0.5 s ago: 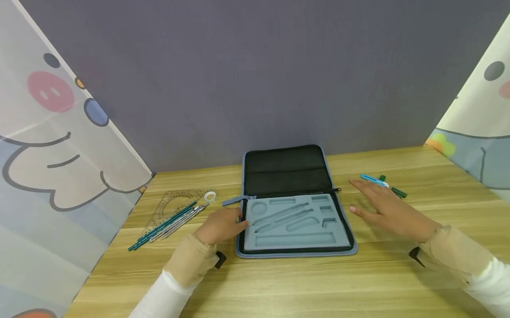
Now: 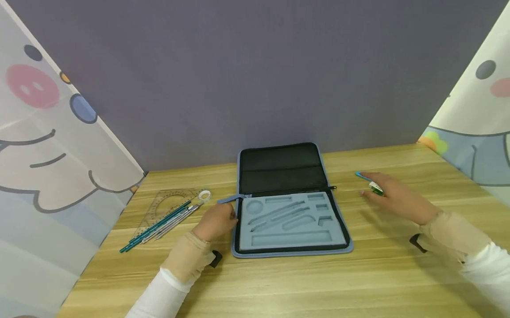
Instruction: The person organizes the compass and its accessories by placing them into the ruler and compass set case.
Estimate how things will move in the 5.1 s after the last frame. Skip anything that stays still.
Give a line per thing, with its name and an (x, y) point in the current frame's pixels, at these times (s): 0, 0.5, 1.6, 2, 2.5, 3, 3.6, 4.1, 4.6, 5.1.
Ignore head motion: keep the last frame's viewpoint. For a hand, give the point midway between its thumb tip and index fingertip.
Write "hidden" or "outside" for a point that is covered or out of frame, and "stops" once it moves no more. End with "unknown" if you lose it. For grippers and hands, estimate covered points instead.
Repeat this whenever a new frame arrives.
small white eraser: (375, 186) (375, 186) (374, 185) (375, 185) (374, 185) (361, 184) (342, 187) (331, 191) (321, 191) (314, 193)
right hand: (365, 184) (382, 184) (383, 187) (382, 189) (380, 189) (365, 187) (345, 192) (335, 194) (323, 196) (317, 197)

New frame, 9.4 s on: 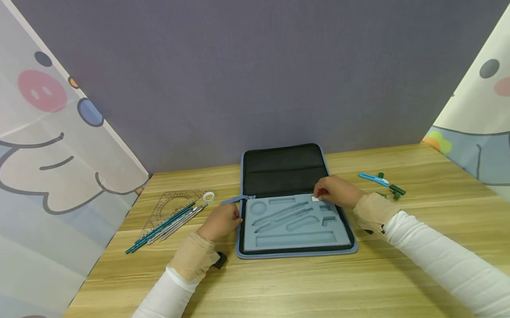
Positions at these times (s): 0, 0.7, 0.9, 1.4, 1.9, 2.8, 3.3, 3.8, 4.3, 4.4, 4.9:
green pencil sharpener: hidden hidden hidden hidden hidden (377, 195) (378, 196) (377, 196) (373, 196) (371, 195) (363, 196)
right hand: (319, 201) (320, 201) (320, 202) (328, 192) (352, 188) (383, 196) (385, 198) (383, 199) (378, 197) (377, 198) (367, 199)

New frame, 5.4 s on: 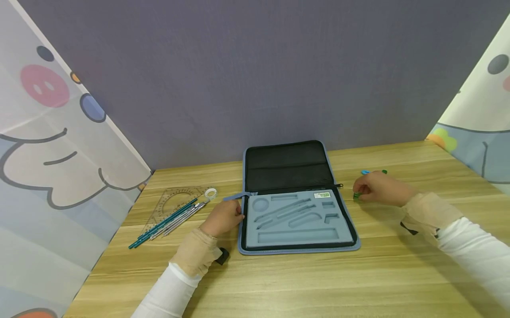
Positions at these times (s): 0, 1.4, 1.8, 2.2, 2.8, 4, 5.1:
green pencil sharpener: (357, 196) (327, 204) stops
right hand: (362, 199) (329, 206) stops

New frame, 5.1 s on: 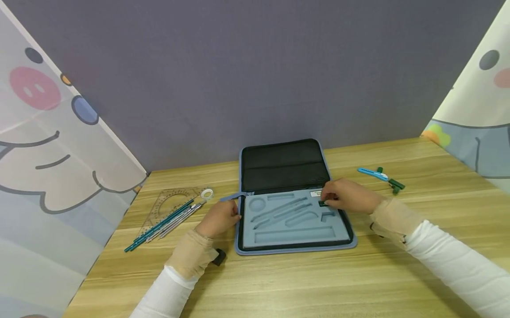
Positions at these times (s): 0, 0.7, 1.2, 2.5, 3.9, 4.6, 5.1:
green L-shaped compass attachment: (395, 190) hidden hidden hidden (350, 192) (337, 200) (329, 206)
right hand: (326, 205) (357, 187) (385, 183) unknown

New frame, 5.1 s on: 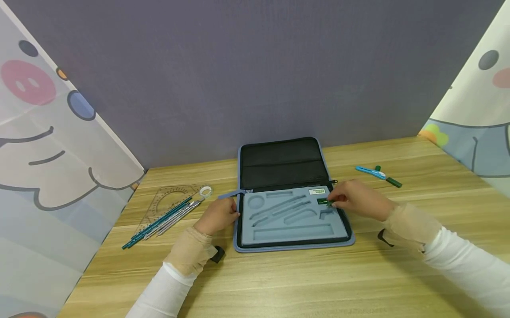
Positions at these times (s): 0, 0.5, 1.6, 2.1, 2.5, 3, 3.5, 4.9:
green L-shaped compass attachment: (328, 204) (324, 211) stops
right hand: (333, 206) (329, 212) (327, 216) (326, 216) (327, 216) (327, 216) (329, 215) (334, 212)

